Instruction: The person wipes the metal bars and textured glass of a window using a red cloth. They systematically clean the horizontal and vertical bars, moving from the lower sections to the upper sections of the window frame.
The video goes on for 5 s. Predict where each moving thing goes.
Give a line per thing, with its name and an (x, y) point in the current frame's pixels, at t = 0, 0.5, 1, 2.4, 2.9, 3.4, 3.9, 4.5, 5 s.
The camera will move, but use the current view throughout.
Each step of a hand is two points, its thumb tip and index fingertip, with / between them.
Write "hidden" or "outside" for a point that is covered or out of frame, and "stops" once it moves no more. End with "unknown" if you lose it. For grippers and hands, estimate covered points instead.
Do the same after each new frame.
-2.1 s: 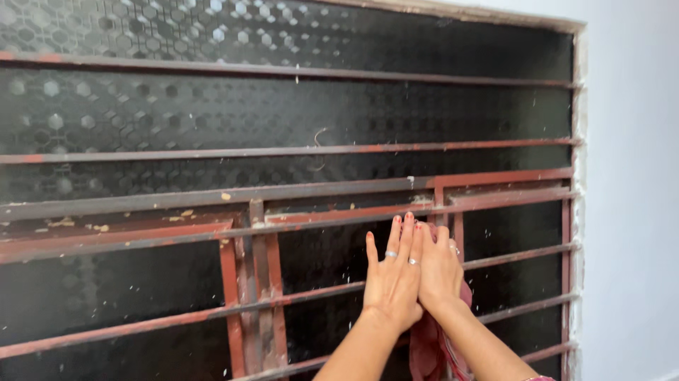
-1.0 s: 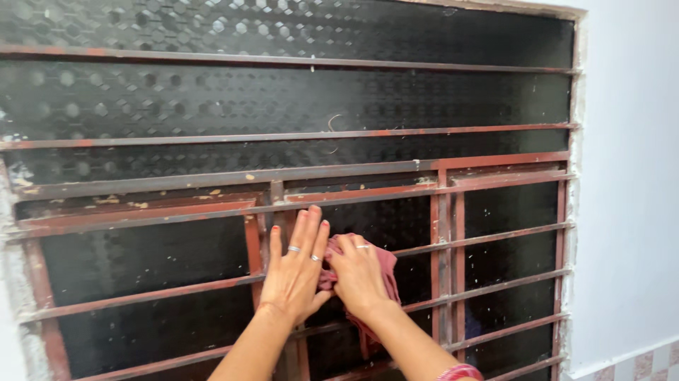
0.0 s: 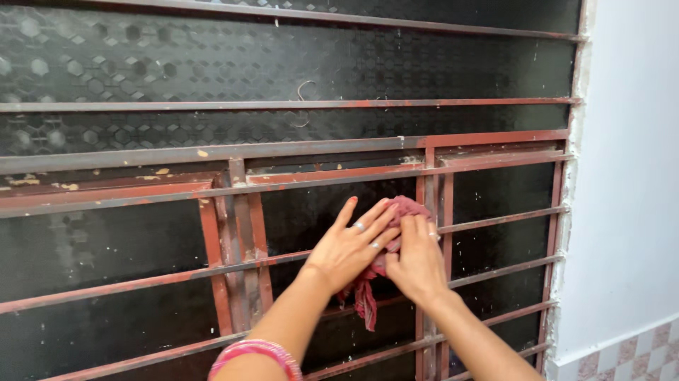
red cloth: (388, 243) (308, 252) (303, 247) (190, 215) (140, 285) outside outside (16, 358) (70, 337)
left hand: (369, 249)/(395, 223) (258, 262)/(280, 235) (243, 269)/(258, 210) (215, 287)/(163, 216) (85, 329)/(52, 252) outside outside outside (18, 317)/(10, 305)
right hand: (395, 251)/(401, 225) (305, 264)/(311, 244) (271, 264)/(268, 237) (200, 232)/(193, 206) (122, 277)/(113, 251) outside outside outside (79, 262)/(74, 260)

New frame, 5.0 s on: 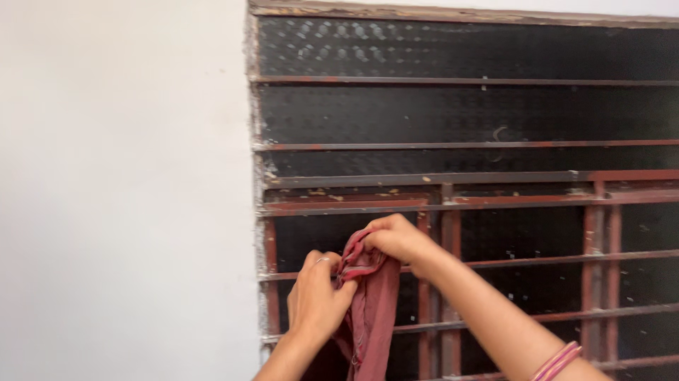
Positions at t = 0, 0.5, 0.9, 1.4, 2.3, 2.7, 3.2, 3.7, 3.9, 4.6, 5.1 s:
red cloth: (370, 296) (459, 308) (488, 316) (481, 337) (543, 340) (503, 331) (557, 352) (528, 335) (504, 333) (475, 332) (457, 325)
left hand: (355, 276)/(343, 269) (430, 267)/(417, 263) (422, 288)/(429, 299) (466, 253)/(457, 258) (530, 281)/(494, 263) (489, 291)/(478, 277) (490, 325)/(564, 299) (526, 239)/(485, 240) (514, 265)/(490, 229) (446, 291)/(420, 256) (427, 309)/(430, 340)
right hand: (365, 248)/(356, 247) (489, 225)/(470, 223) (531, 214)/(509, 210) (469, 272)/(467, 277) (535, 229)/(525, 226) (554, 238)/(549, 245) (609, 240)/(591, 234) (546, 264)/(537, 269) (537, 282)/(517, 289) (490, 270)/(465, 266) (459, 282)/(445, 236)

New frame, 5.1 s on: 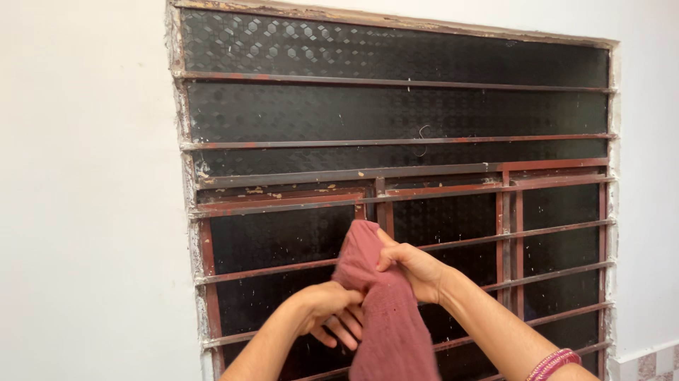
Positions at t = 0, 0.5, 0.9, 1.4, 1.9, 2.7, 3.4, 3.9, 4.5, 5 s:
red cloth: (384, 307) (394, 308) (389, 323) (356, 311) (385, 310) (364, 302) (344, 254) (246, 250) (285, 252) (365, 264)
left hand: (358, 295)/(362, 323) (356, 258)/(366, 261) (361, 283)/(332, 260) (330, 272)/(305, 239) (352, 268)/(334, 293) (351, 248)/(373, 259) (285, 266)/(283, 242) (212, 279)/(219, 223) (290, 289)/(288, 248) (349, 318)/(369, 270)
right hand: (382, 267)/(374, 226) (392, 249)/(391, 222) (385, 264)/(409, 257) (380, 271)/(399, 263) (381, 251)/(390, 252) (381, 264)/(365, 275) (327, 255)/(333, 238) (204, 287)/(209, 246) (292, 298)/(279, 276) (357, 305)/(349, 273)

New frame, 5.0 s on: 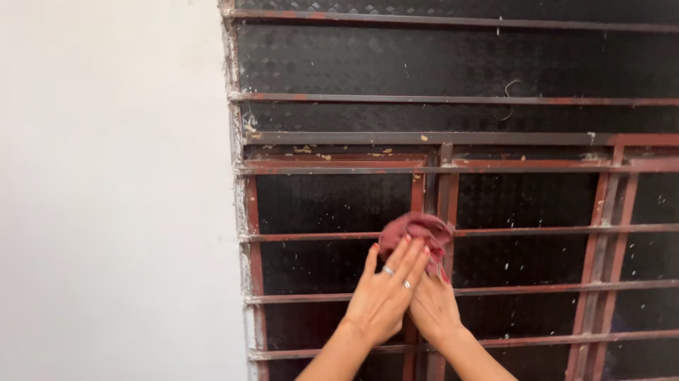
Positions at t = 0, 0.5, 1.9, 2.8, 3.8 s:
red cloth: (417, 241) (304, 248) (386, 282) (431, 253) (466, 288)
left hand: (393, 297)/(421, 248) (285, 287)/(309, 247) (350, 299)/(356, 256) (391, 250)/(415, 206) (397, 317)/(427, 291)
right hand: (404, 283)/(398, 248) (285, 288)/(295, 253) (385, 308)/(372, 289) (414, 254)/(420, 231) (437, 299)/(442, 273)

